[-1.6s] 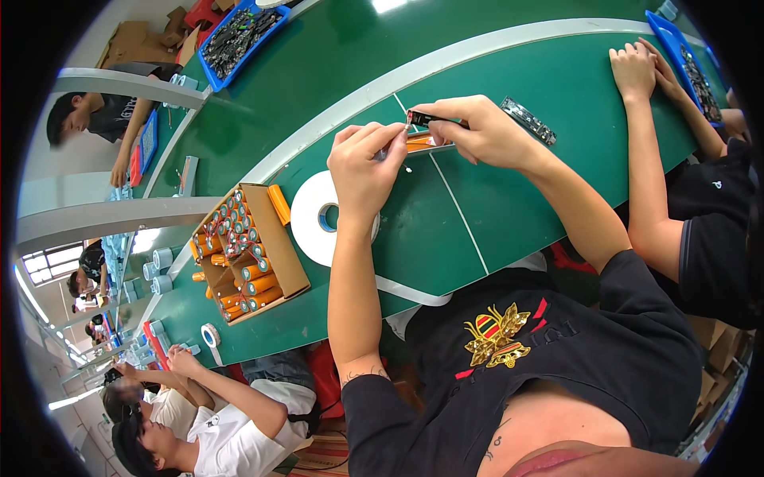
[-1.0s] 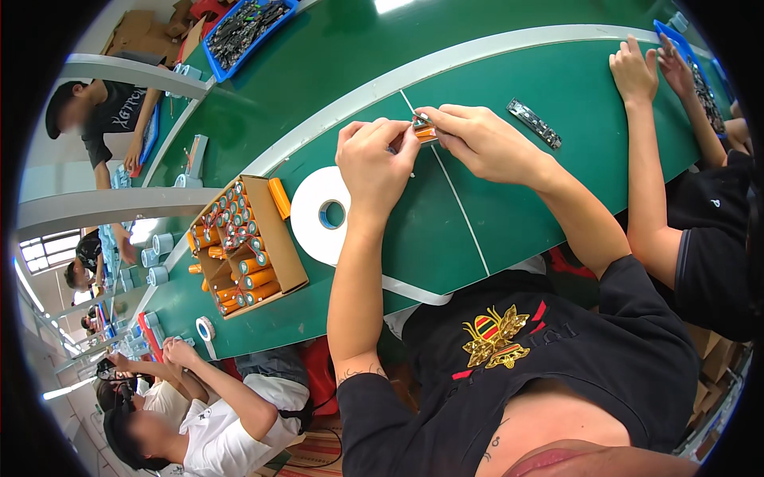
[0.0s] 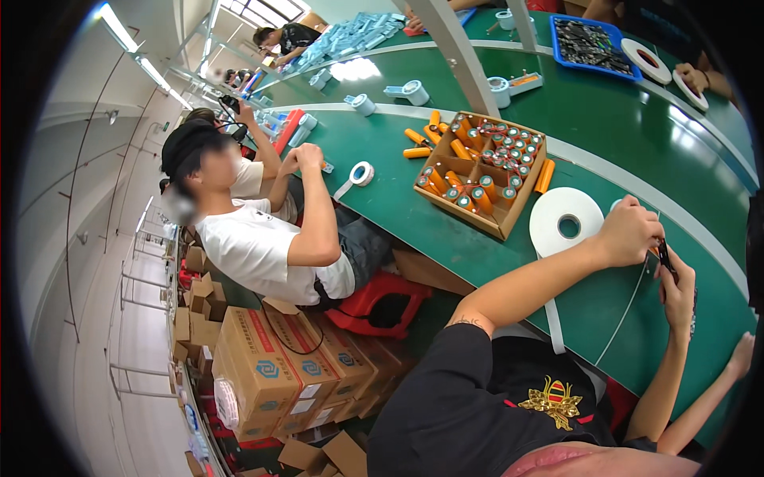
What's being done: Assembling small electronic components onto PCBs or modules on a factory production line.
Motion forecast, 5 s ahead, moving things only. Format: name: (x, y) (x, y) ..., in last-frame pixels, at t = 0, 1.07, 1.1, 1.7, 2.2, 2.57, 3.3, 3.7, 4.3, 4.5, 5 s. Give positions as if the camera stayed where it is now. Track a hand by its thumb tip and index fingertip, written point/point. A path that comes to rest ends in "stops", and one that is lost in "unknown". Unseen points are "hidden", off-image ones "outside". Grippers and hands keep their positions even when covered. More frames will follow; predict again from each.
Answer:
black circuit board: (667, 261) (663, 258) (664, 256) (662, 240) stops
left hand: (655, 244)/(656, 240) (649, 242)/(650, 238) (650, 242)/(651, 237) (649, 228)/(649, 221) (652, 231)/(651, 221) stops
right hand: (665, 266)/(659, 241) (661, 263)/(652, 253) (662, 262)/(653, 252) (660, 247)/(651, 246) stops

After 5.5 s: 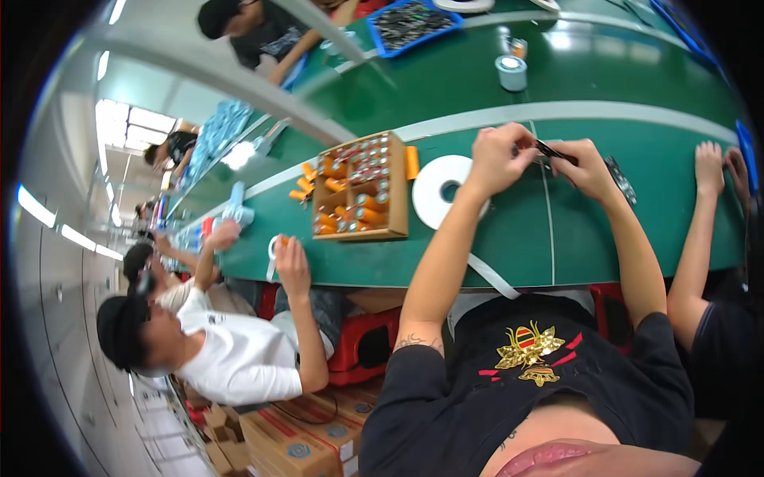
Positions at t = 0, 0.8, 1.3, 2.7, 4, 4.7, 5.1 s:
left hand: (535, 152)/(529, 143) (534, 167)/(535, 158) (528, 160)/(527, 148) stops

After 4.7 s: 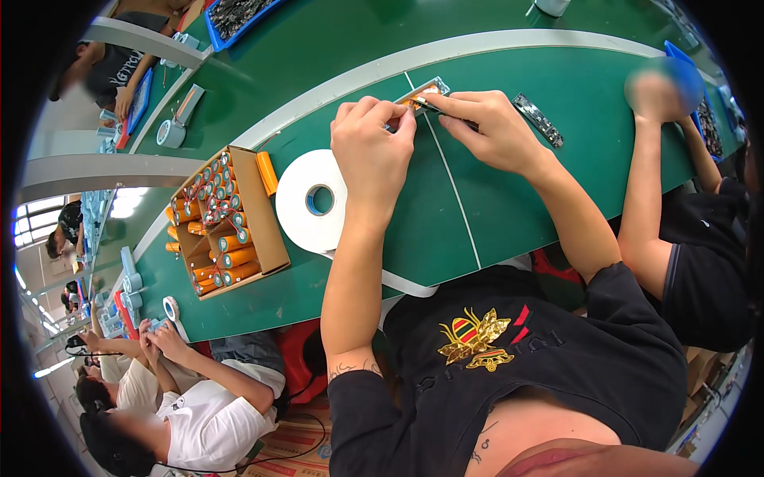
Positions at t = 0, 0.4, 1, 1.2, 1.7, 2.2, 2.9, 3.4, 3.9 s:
black circuit board: (444, 113) (431, 109) (433, 111) (429, 113) (425, 123) (422, 136) (450, 117) stops
light blue fan housing with orange battery: (406, 104) (406, 104) (410, 103) (405, 105) (412, 106) (415, 114) (406, 137) (409, 135) (416, 135)
left hand: (406, 110)/(402, 113) (406, 113)/(403, 113) (407, 116)/(405, 120) (403, 119)/(399, 121) (398, 129)/(400, 116) (400, 141)/(397, 135) (384, 146)/(388, 115) (395, 127)/(394, 122) (411, 126)/(410, 121)
right hand: (446, 120)/(422, 96) (445, 118)/(422, 97) (445, 119)/(419, 93) (442, 123)/(416, 97) (440, 138)/(420, 115) (440, 149)/(415, 132) (450, 122)/(431, 111) (451, 122)/(433, 115) (451, 117)/(437, 109)

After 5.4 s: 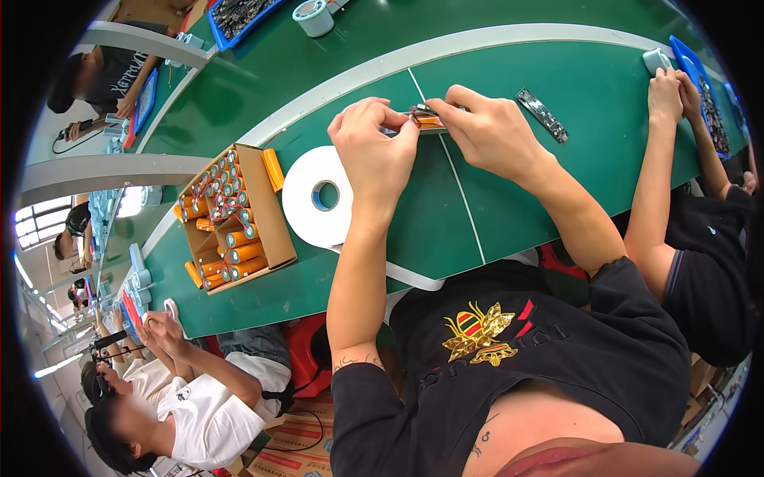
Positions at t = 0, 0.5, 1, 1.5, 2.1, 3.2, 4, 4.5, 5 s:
black circuit board: (434, 112) (425, 117) (423, 115) (432, 107) (442, 116) (429, 114) (423, 115) (423, 115) (422, 123)
light blue fan housing with orange battery: (420, 123) (421, 126) (413, 127) (426, 124) (431, 128) (402, 125) stops
left hand: (408, 121)/(401, 124) (404, 123)/(399, 126) (404, 119)/(402, 113) (413, 109)/(413, 109) (432, 113)/(423, 109) (421, 128)/(407, 123) (386, 129)/(390, 121) (390, 125)/(390, 117) (386, 135)/(396, 123)
right hand: (450, 122)/(434, 104) (447, 132)/(431, 112) (448, 129)/(434, 112) (446, 124)/(434, 105) (453, 122)/(438, 107) (437, 122)/(423, 103) (433, 125)/(422, 104) (433, 126)/(429, 110) (433, 132)/(432, 118)

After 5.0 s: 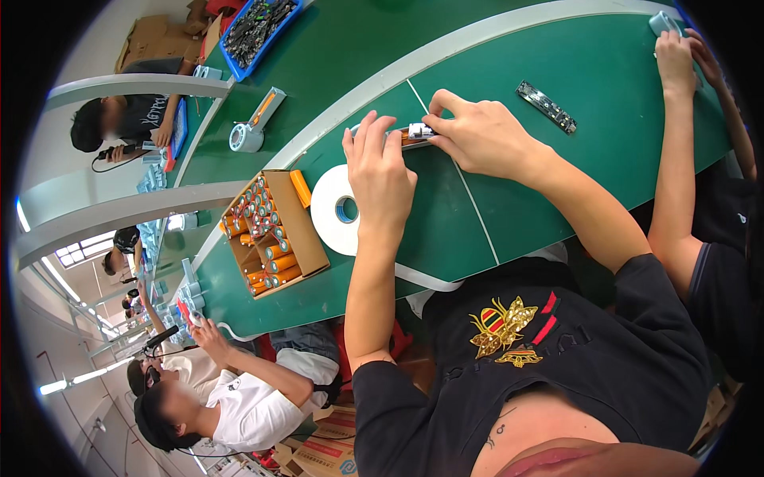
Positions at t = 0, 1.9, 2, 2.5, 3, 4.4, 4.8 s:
black circuit board: (425, 131) (400, 135) (401, 134) (400, 135) (397, 134) (393, 131) (391, 135)
light blue fan housing with orange battery: (406, 138) (383, 142) stops
left hand: (393, 147)/(400, 135) (367, 142)/(367, 140) (370, 145)/(370, 144) (385, 161)/(379, 148) (388, 154)/(380, 148) (362, 174)/(374, 138) (368, 167)/(379, 136)
right hand: (437, 139)/(434, 125) (419, 149)/(424, 135) (419, 150)/(424, 136) (420, 150)/(423, 136) (420, 147)/(423, 129) (402, 136)/(410, 130) (406, 142)/(414, 131)

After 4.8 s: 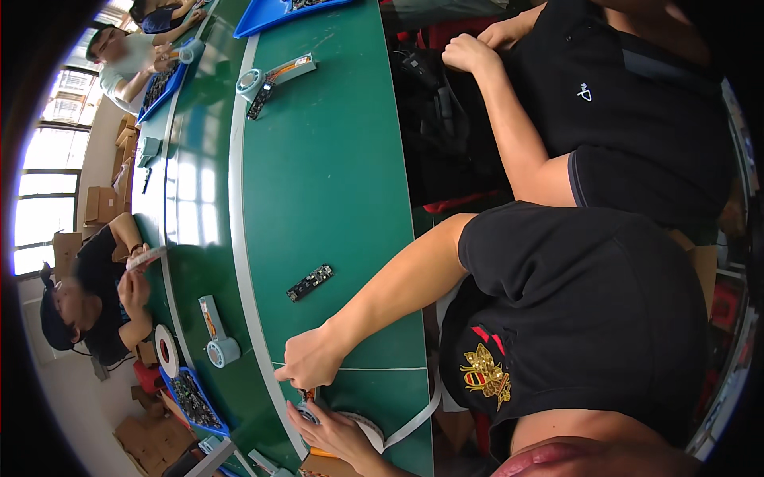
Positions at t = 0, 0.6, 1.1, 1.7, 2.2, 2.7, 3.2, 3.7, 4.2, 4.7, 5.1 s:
black circuit board: (307, 392) (309, 381) (309, 389) (304, 390) (307, 393) (310, 383) (308, 377) (312, 383) (314, 381) (315, 372) (299, 366)
light blue fan housing with orange battery: (309, 402) (311, 390) (311, 398) (310, 398) (311, 399) (313, 394) (312, 388) (314, 396) (316, 394) (318, 386) (303, 380)
left hand: (324, 415)/(305, 401) (321, 411)/(308, 395) (325, 420)/(310, 399) (331, 407)/(307, 401) (316, 410)/(311, 399) (316, 401)/(303, 387) (323, 403)/(312, 392) (325, 402)/(295, 396) (328, 403)/(306, 395) (327, 403)/(309, 396) (310, 400)/(297, 393)
right hand: (316, 385)/(311, 374) (320, 378)/(307, 372) (321, 375)/(313, 374) (318, 377)/(310, 374) (320, 381)/(317, 377) (320, 369)/(311, 367) (318, 371)/(305, 370) (322, 372)/(307, 378) (322, 373)/(281, 376) (316, 364)/(306, 348) (269, 294)/(266, 275)

